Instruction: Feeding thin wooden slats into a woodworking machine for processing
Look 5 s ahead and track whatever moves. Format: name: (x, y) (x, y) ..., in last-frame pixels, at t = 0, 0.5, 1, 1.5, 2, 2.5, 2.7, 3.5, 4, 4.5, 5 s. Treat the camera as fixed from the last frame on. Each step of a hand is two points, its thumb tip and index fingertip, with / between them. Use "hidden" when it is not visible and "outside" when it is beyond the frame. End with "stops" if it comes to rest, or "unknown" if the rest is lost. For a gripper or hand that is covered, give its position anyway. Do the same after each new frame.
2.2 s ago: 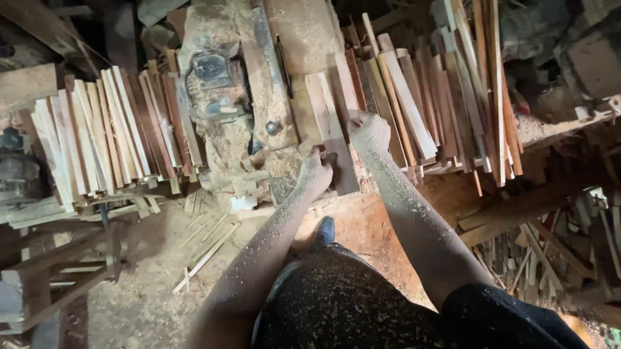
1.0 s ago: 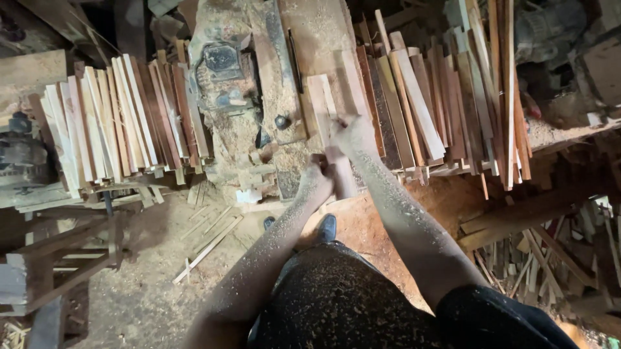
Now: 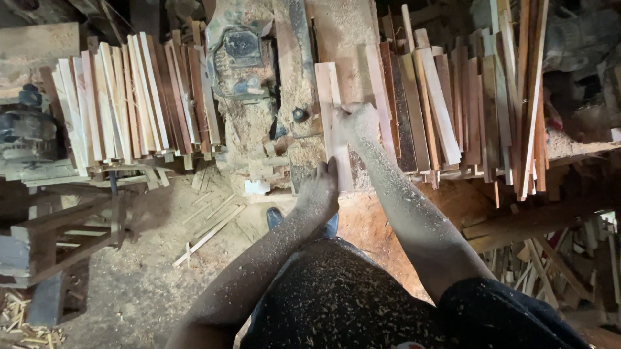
pale wooden slat: (327, 128) (324, 113) (323, 103) (321, 84) (319, 69) (328, 143) (332, 151) (329, 140) (326, 132) (324, 121) (323, 103)
pinkish wooden slat: (341, 127) (338, 112) (336, 103) (334, 83) (333, 68) (342, 143) (348, 150) (342, 138) (339, 131) (337, 121) (335, 103)
pinkish wooden slat: (334, 128) (331, 113) (330, 103) (327, 84) (326, 68) (335, 143) (340, 151) (336, 140) (333, 132) (331, 121) (329, 103)
left hand: (330, 198)/(331, 162) (329, 182)/(329, 145) (334, 170)/(327, 138) (331, 146)/(326, 118) (325, 129)/(326, 110) (342, 177)/(331, 182) (338, 169)/(338, 183) (344, 191)/(331, 162) (337, 197)/(329, 155) (338, 186)/(330, 142) (344, 157)/(333, 124)
right hand: (333, 112)/(336, 108) (329, 97)/(333, 93) (332, 116)/(333, 109) (332, 98)/(333, 92) (331, 80)/(332, 75) (349, 156)/(344, 153) (351, 148)/(353, 117) (328, 128)/(332, 126) (331, 118)/(336, 115) (328, 106)/(334, 103) (329, 89)/(332, 90)

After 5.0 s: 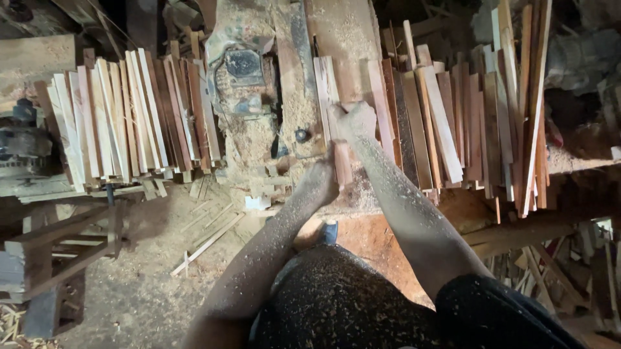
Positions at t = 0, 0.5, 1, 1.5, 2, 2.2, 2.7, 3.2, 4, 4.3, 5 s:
pale wooden slat: (325, 122) (322, 104) (321, 101) (360, 142) (365, 143) (338, 163) (329, 162) (328, 148) (324, 115) (322, 106) (317, 85)
pinkish wooden slat: (338, 121) (335, 103) (334, 99) (373, 138) (375, 137) (365, 122) stops
pinkish wooden slat: (332, 122) (329, 104) (328, 101) (368, 142) (372, 142) (345, 161) (336, 161) (335, 147) (330, 115) (329, 106) (324, 85)
left hand: (346, 177)/(336, 144) (332, 160)/(328, 133) (334, 152)/(329, 130) (375, 179)/(358, 153) (372, 176)/(363, 170) (352, 191)/(353, 187) (356, 233)/(328, 187) (342, 216)/(332, 174) (337, 151)/(331, 150) (345, 156)/(341, 152) (323, 128)/(322, 131)
right hand: (331, 108)/(334, 109) (326, 122)/(328, 122) (332, 123)/(336, 126) (375, 152)/(384, 139) (372, 150)/(377, 142) (343, 167)/(349, 161) (318, 154)/(321, 148) (318, 144)/(321, 140) (329, 147)/(332, 145) (321, 135)/(324, 132) (314, 113)/(313, 110)

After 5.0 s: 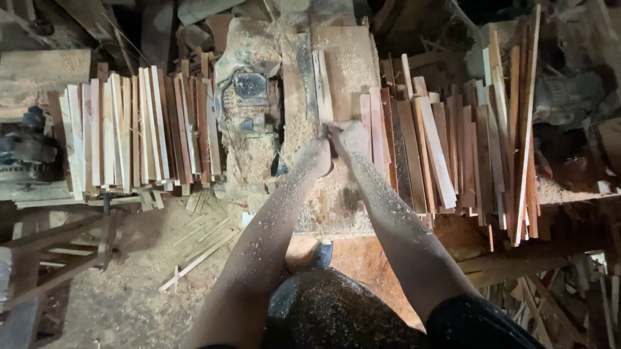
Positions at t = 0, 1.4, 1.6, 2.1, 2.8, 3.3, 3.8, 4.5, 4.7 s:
pale wooden slat: (320, 104) (327, 172) (327, 172) (326, 165) (324, 152) (322, 139) (319, 124) (323, 177) (338, 170)
pinkish wooden slat: (327, 104) (333, 174) (334, 174) (333, 167) (330, 152) (329, 139) (325, 124) (332, 177) (354, 169)
left hand: (325, 144)/(323, 147) (353, 241)/(321, 190) (343, 246)/(327, 197) (333, 237)/(327, 193) (330, 215)/(325, 175) (329, 191)/(325, 163) (325, 175)/(323, 145) (325, 216)/(328, 198) (353, 206)/(348, 194)
right hand: (316, 130)/(316, 128) (325, 161)/(331, 164) (328, 158)/(333, 159) (320, 153)/(330, 151) (321, 137)/(327, 139) (323, 152)/(329, 153) (320, 137)/(326, 137) (323, 190)/(334, 190) (351, 173)/(355, 167)

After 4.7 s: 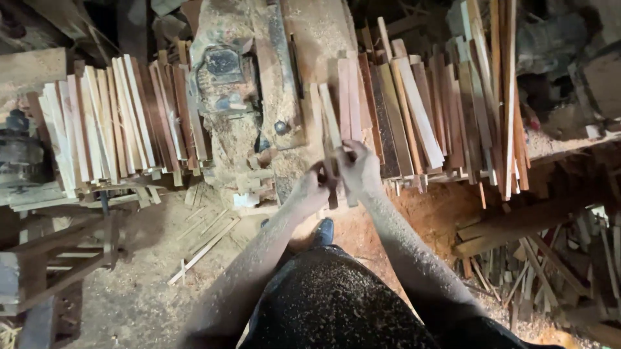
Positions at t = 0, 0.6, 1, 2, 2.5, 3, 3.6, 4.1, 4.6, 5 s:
pale wooden slat: (323, 145) (339, 150) (323, 154) (325, 133) (326, 143) (325, 146) (313, 155) (324, 151) (329, 148) (330, 148)
pinkish wooden slat: (338, 142) (337, 116) (336, 111) (341, 108) stops
left hand: (340, 179)/(335, 168) (355, 158)/(347, 163) (321, 164)/(323, 168) (327, 134)/(331, 139) (320, 156)/(338, 159) (331, 177)/(327, 177) (337, 198)/(316, 179) (333, 186)/(337, 173) (335, 182)/(325, 165) (336, 187)/(326, 175)
right hand: (337, 147)/(340, 141) (349, 145)/(346, 159) (333, 144)/(358, 119) (328, 116)/(330, 119) (321, 130)/(329, 138) (308, 148)/(324, 140) (299, 151)/(306, 150) (311, 137)/(320, 136) (334, 128)/(324, 139) (312, 140)/(322, 145)

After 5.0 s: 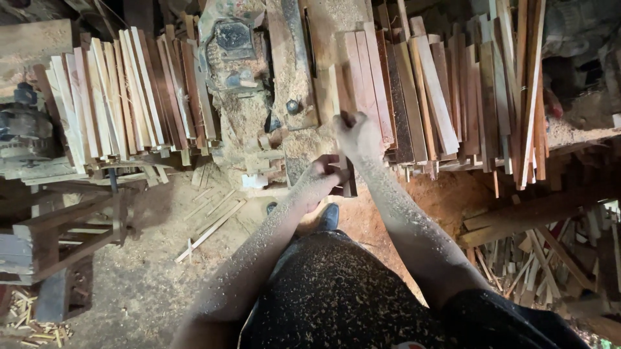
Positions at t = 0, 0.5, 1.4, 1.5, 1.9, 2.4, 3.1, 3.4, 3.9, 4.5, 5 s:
pale wooden slat: (343, 130) (338, 115) (357, 105) (354, 104) (348, 114) (348, 114) (335, 141) (324, 132) (322, 123) (323, 110) (319, 96)
left hand: (349, 170)/(339, 158) (349, 160)/(336, 143) (327, 166)/(345, 159) (328, 161)/(350, 158) (332, 148)/(359, 155) (332, 151)/(359, 147) (348, 184)/(344, 183) (334, 177)/(326, 164) (333, 201)/(338, 157) (327, 175)/(326, 131) (333, 160)/(329, 116)
right hand: (326, 121)/(336, 126) (336, 108)/(340, 110) (347, 83)/(354, 83) (346, 78)/(351, 84) (340, 70)/(361, 111) (339, 81)/(347, 89) (317, 123)/(320, 122) (308, 123)/(310, 126) (310, 111)/(315, 113) (310, 98)/(318, 99) (325, 120)/(325, 120)

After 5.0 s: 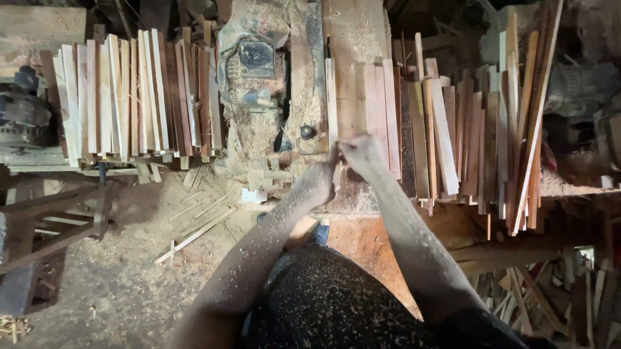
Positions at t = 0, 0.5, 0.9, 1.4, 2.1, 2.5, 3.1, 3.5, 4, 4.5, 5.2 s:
pale wooden slat: (333, 124) (332, 106) (331, 96) (331, 80) (337, 171) (367, 127) (333, 163) (332, 155) (332, 140) (334, 126) (333, 140)
left hand: (339, 189)/(340, 145) (343, 169)/(339, 131) (334, 158)/(333, 125) (335, 134)/(330, 109) (341, 208)/(336, 214) (342, 198)/(339, 169) (348, 220)/(339, 184) (338, 221)/(338, 178) (334, 207)/(335, 163) (336, 181)/(339, 144) (353, 200)/(341, 178)
right hand: (334, 147)/(335, 147) (336, 142)/(334, 140) (334, 133)/(331, 135) (328, 116)/(327, 117) (350, 199)/(347, 187) (354, 139)/(355, 146) (326, 148)/(328, 147) (327, 139)/(330, 139) (327, 126)/(330, 125) (332, 134)/(336, 130) (330, 159)/(335, 163)

